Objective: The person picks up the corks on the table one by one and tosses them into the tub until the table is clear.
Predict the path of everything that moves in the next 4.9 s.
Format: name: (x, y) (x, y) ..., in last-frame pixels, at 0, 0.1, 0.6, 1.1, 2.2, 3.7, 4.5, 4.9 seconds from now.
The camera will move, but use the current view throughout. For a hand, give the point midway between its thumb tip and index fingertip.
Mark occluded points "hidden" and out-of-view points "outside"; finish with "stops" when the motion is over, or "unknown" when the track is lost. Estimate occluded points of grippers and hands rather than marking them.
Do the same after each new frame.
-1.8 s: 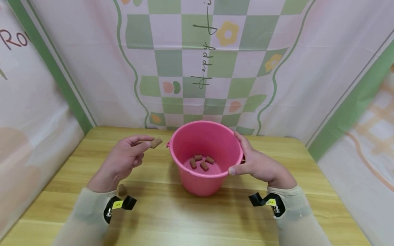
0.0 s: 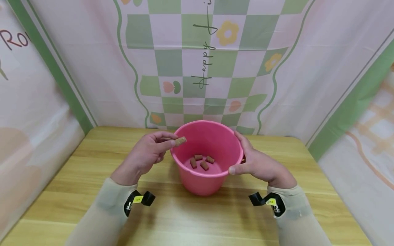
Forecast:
left hand: (187, 140) (187, 140) (190, 140) (190, 139) (186, 140) (147, 155) (120, 169) (119, 175)

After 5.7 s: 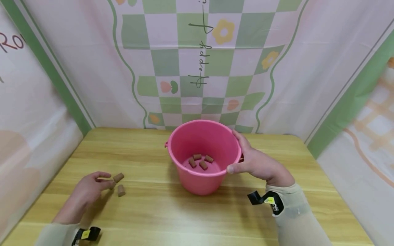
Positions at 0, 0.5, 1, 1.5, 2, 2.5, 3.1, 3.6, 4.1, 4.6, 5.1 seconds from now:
brown cork: (111, 184) (113, 184) (110, 181) (109, 178) (110, 174) (113, 166) (123, 156) (139, 148) (154, 144) (168, 142) (176, 143)
left hand: (122, 179) (123, 180) (121, 178) (120, 175) (119, 170) (122, 163) (131, 155) (146, 147) (162, 143) (177, 141) (185, 141)

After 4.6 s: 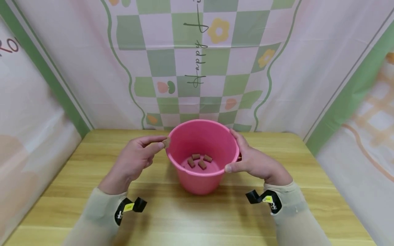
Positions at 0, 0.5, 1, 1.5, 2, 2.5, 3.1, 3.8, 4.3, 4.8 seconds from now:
brown cork: (166, 143) (174, 143) (180, 145) (182, 147) hidden hidden hidden hidden hidden hidden
left hand: (174, 141) (182, 141) (189, 144) (190, 145) (190, 144) (189, 143) (157, 146) (123, 163) (122, 165) (120, 172)

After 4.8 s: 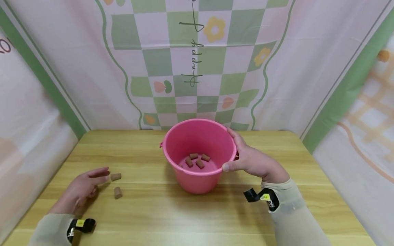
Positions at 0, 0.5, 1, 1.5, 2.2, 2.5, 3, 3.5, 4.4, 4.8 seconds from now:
brown cork: (116, 177) (116, 177) (118, 177) (118, 177) (120, 171) (125, 161) (151, 152) (167, 146) (176, 142) (176, 142)
left hand: (118, 173) (121, 175) (124, 175) (126, 174) (127, 169) (131, 160) (157, 150) (174, 144) (184, 141) (184, 141)

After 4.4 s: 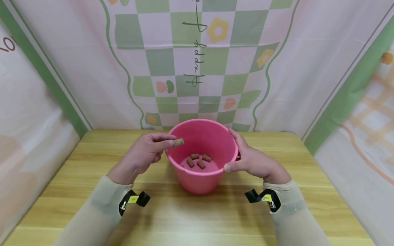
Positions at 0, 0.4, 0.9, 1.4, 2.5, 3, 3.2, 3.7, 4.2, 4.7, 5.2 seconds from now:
brown cork: (178, 142) (178, 142) hidden hidden hidden (194, 169) stops
brown cork: (119, 192) (119, 192) (119, 192) (119, 192) (119, 192) (119, 192) (119, 192) (119, 190) (117, 188) (120, 186) (126, 173)
left hand: (186, 141) (186, 140) (186, 140) (185, 141) (147, 155) (128, 176) (129, 181) (133, 186) (129, 183) (130, 184) (135, 169)

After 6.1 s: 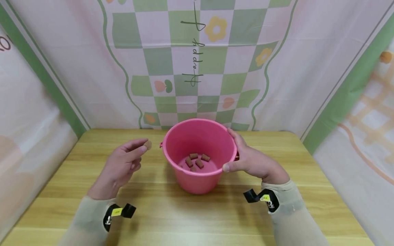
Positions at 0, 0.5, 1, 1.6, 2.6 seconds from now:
brown cork: (148, 145) (167, 140) (179, 146) hidden hidden
left hand: (156, 143) (176, 139) (187, 146) (188, 142) (183, 138)

